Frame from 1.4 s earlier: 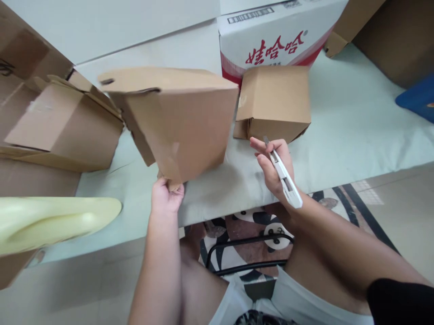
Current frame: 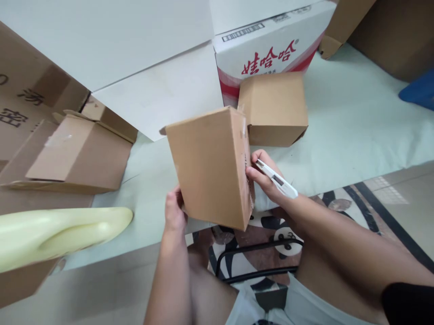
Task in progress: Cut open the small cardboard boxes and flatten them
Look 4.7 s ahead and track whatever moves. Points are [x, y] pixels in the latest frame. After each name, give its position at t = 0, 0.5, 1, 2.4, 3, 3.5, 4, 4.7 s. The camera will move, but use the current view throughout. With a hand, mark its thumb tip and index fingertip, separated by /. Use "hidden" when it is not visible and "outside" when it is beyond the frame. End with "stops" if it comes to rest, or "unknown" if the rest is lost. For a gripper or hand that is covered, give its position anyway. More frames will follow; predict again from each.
taped brown cardboard box: [212, 168] [212, 178] [213, 182] [216, 184] [216, 185] [215, 176] [216, 177] [219, 176]
white utility knife: [275, 178] [311, 159] [309, 158] [305, 164] [304, 172] [302, 161] [297, 154] [278, 151]
left hand: [169, 189]/[190, 183] [184, 190]/[190, 186] [189, 191]/[187, 185] [189, 192]/[194, 186] [190, 192]/[196, 183] [185, 189]/[193, 180] [188, 191]/[192, 186] [189, 190]/[192, 186]
right hand: [243, 170]/[255, 165] [297, 137]/[284, 141] [288, 136]/[278, 140] [279, 144]/[276, 146] [278, 152]/[278, 152] [279, 160]/[280, 159] [280, 159]/[284, 158] [260, 165]/[259, 162]

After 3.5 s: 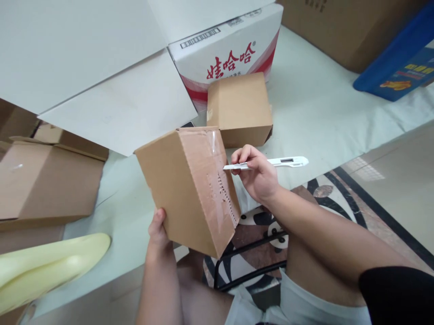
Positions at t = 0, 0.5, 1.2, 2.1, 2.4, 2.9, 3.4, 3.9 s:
white utility knife: [267, 163] [263, 157] [247, 156] [245, 158] stops
left hand: [157, 209]/[171, 195] [161, 209]/[170, 201] [161, 209]/[169, 202] [160, 207]/[175, 198] [164, 208]/[176, 200] stops
right hand: [246, 165]/[247, 164] [248, 164]/[252, 162] [231, 172]/[231, 168] [228, 172]/[228, 170] unknown

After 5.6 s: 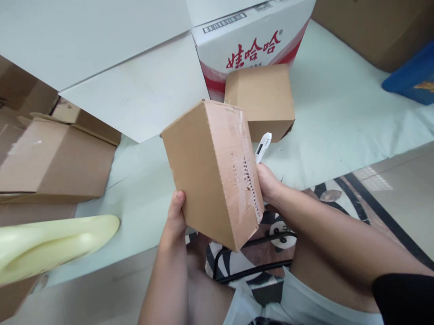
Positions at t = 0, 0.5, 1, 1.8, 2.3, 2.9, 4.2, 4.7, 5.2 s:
taped brown cardboard box: [215, 172] [215, 166] [217, 166] [216, 167] [218, 166] [217, 167] [217, 165] [213, 171] [206, 157]
white utility knife: hidden [269, 151] [270, 148] [269, 149] [269, 149] [265, 151] [264, 152] [260, 151] [263, 147]
left hand: [180, 191]/[192, 185] [183, 180]/[194, 179] [187, 182]/[198, 181] unknown

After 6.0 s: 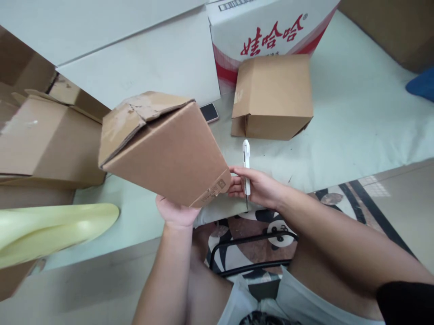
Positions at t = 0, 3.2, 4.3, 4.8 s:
taped brown cardboard box: [165, 149] [205, 161] [181, 136] [212, 147]
white utility knife: [247, 173] [285, 160] [281, 170] [266, 181]
left hand: [163, 172]/[177, 161] [174, 168]/[190, 167] [156, 163]/[170, 158] [182, 174]/[173, 153]
right hand: [230, 170]/[224, 173] [273, 155]/[244, 147] [263, 162]/[251, 160] [238, 179]/[244, 161]

